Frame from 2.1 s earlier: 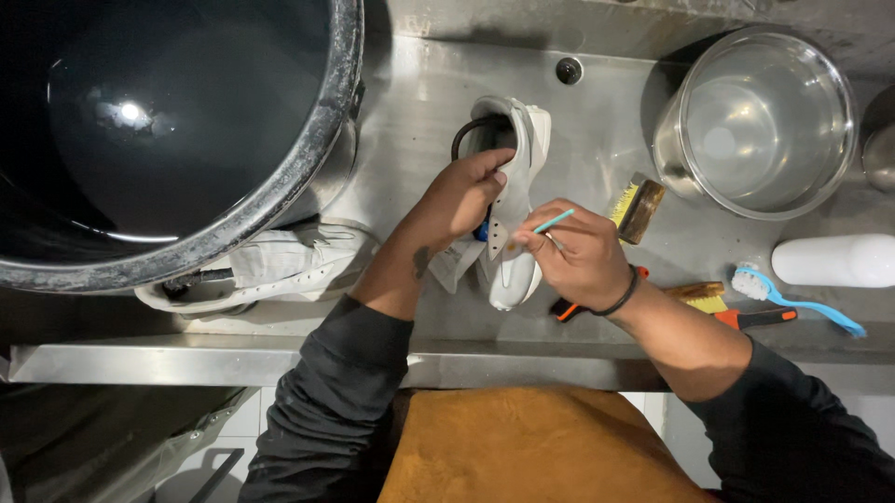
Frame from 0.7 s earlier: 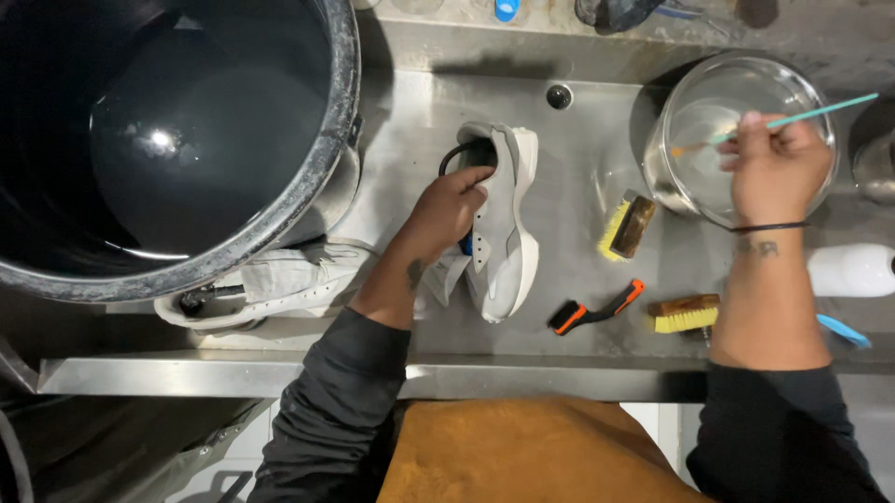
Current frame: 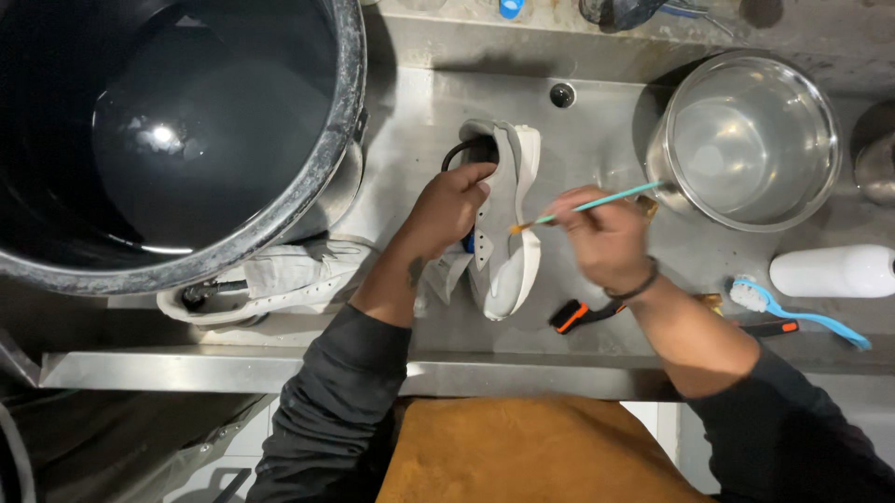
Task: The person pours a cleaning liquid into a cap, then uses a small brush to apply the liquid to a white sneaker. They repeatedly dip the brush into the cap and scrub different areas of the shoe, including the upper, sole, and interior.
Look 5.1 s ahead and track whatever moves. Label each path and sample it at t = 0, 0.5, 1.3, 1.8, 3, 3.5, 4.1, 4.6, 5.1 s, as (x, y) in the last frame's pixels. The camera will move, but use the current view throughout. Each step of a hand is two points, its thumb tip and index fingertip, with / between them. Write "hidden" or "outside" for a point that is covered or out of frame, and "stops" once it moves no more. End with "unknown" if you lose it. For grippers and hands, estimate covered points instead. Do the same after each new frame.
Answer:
white and grey sneaker: (501, 221) (500, 217) (502, 214) (502, 213) (497, 200) (496, 204) stops
thin teal paintbrush: (587, 205) (589, 224) (686, 178) (645, 127) hidden (687, 190) (675, 201) (659, 206) (613, 230)
left hand: (480, 181)/(495, 166) (516, 203)/(521, 166) (471, 256)/(510, 235) (463, 235)/(495, 212) (493, 251)/(532, 238) (525, 242)/(528, 226) (469, 256)/(519, 233) (523, 189)/(508, 181) (515, 180)/(500, 179)
right hand: (556, 202)/(555, 209) (580, 222)/(599, 242) (669, 171)/(655, 186) (628, 114)/(613, 121) unknown

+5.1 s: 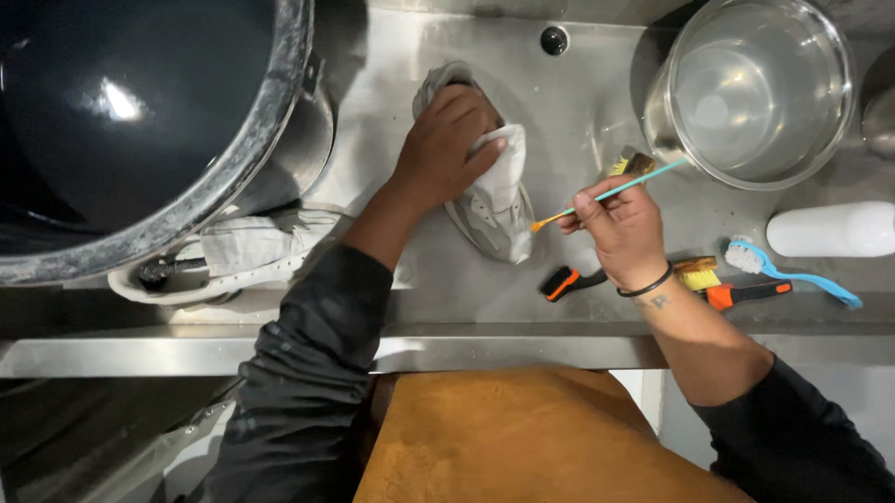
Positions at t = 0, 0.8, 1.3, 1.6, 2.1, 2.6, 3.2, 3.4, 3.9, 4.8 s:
white and grey sneaker: (482, 170) (489, 158) (493, 153) (499, 149) (492, 164) (483, 150) (500, 187) (503, 180) (493, 187) (489, 230)
thin teal paintbrush: (608, 193) (585, 224) (670, 182) (666, 182) (687, 187) (793, 116) (709, 150) (691, 152) (680, 155) (685, 146)
left hand: (502, 140)/(485, 138) (531, 125)/(519, 112) (548, 119)/(531, 109) (555, 113)/(539, 104) (530, 155)/(496, 128) (500, 149)/(461, 148) (484, 202)/(494, 196) (514, 201)/(498, 184) (492, 168)/(478, 166) (478, 161)/(453, 162)
right hand: (579, 199)/(589, 199) (556, 214)/(572, 215) (646, 170)/(656, 178) (649, 168)/(654, 178) (668, 174)/(677, 182) (768, 95)/(777, 111) (684, 140)/(691, 150) (661, 142)/(675, 151) (651, 147)/(663, 155) (663, 139)/(673, 150)

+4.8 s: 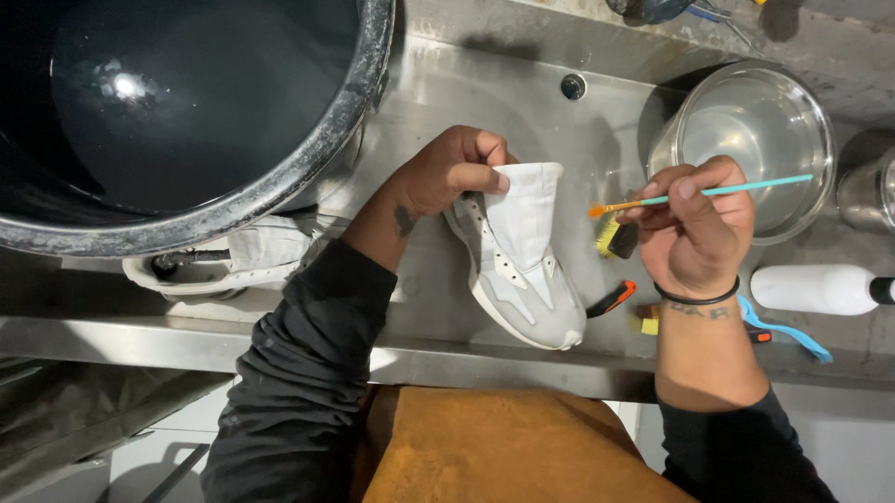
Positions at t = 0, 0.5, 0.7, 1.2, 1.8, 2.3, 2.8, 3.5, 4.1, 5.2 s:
white and grey sneaker: (510, 251) (509, 261) (525, 262) (529, 263) (536, 260) (578, 221) (561, 166) (560, 153) (565, 160) (512, 233)
thin teal paintbrush: (699, 194) (690, 183) (676, 192) (682, 202) (659, 201) (766, 199) (798, 196) (742, 182) (747, 171) (693, 163)
left hand: (507, 186)/(484, 184) (518, 196)/(495, 195) (533, 210)/(516, 209) (538, 215)/(529, 213) (547, 212)/(538, 210) (549, 178)/(528, 184) (494, 117)/(487, 148) (513, 159)/(507, 133) (513, 164)/(516, 134) (479, 229)/(483, 203)
right hand: (681, 186)/(688, 197) (661, 174)/(671, 182) (632, 177)/(648, 188) (626, 180)/(645, 192) (610, 181)/(631, 192) (730, 174)/(742, 188) (789, 171)/(795, 182) (716, 161)/(727, 173) (714, 142)/(725, 158) (664, 160)/(662, 168)

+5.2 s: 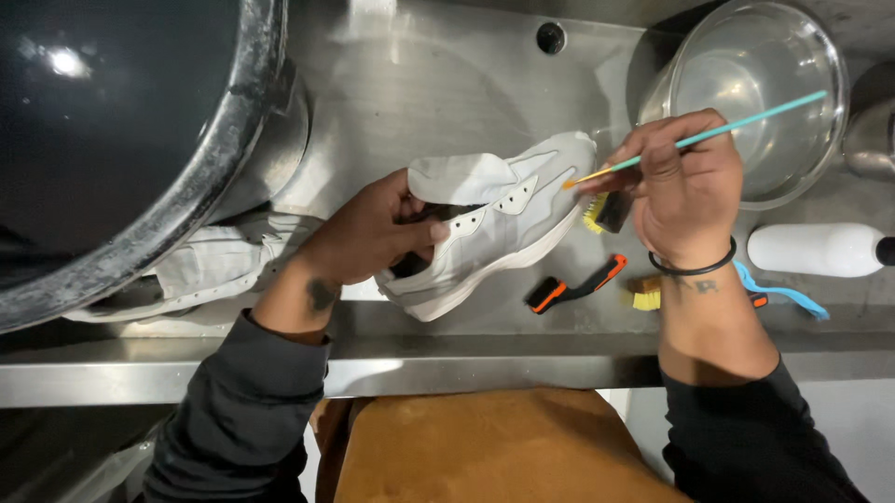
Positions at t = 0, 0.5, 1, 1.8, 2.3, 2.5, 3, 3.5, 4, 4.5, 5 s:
white and grey sneaker: (487, 226) (485, 229) (484, 225) (481, 223) (475, 190) (478, 185) (510, 179) (548, 179) (536, 178) (521, 166) (483, 192)
thin teal paintbrush: (694, 140) (668, 172) (624, 221) (613, 213) (552, 234) (535, 238) (637, 254) (666, 299) (629, 300) (602, 311) outside
left hand: (447, 227)/(452, 192) (445, 236)/(453, 204) (453, 230)/(433, 213) (451, 223)/(429, 207) (434, 174)/(417, 169) (437, 173)/(423, 170) (479, 187)/(455, 154) (510, 191)/(485, 159) (503, 187)/(475, 159) (489, 178)/(464, 151) (464, 213)/(455, 183)
right hand: (658, 138)/(657, 144) (614, 180)/(626, 176) (566, 213)/(580, 211) (565, 199)/(581, 200) (529, 227)/(537, 228) (510, 231)/(520, 230) (612, 239)/(616, 237) (609, 275)/(617, 263) (583, 274)/(589, 258) (546, 297)/(553, 288) outside

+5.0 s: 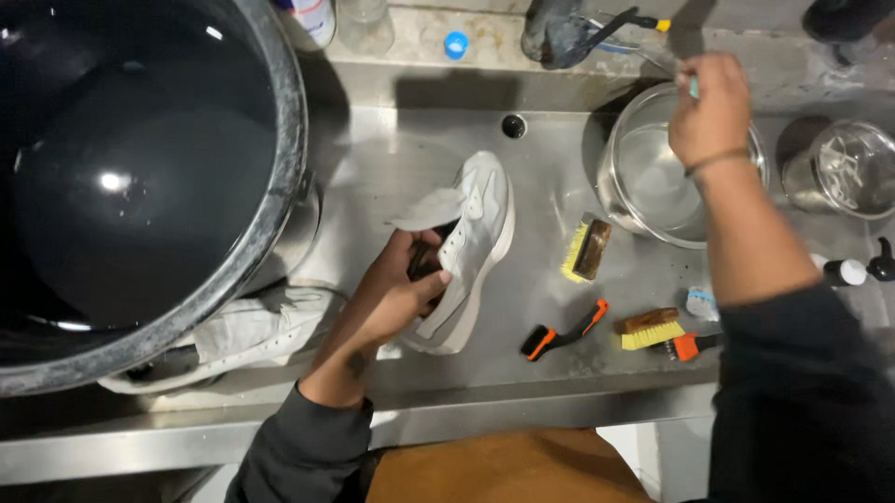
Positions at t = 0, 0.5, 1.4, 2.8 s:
thin teal paintbrush: (691, 84) (670, 45) (681, 49) (681, 49)
left hand: (447, 272)/(438, 249) (435, 276)/(454, 270) (420, 249)/(456, 233) (438, 233)/(422, 234)
right hand: (696, 80)/(687, 74) (674, 52)/(669, 39) (668, 155)/(663, 150) (556, 279)/(566, 243)

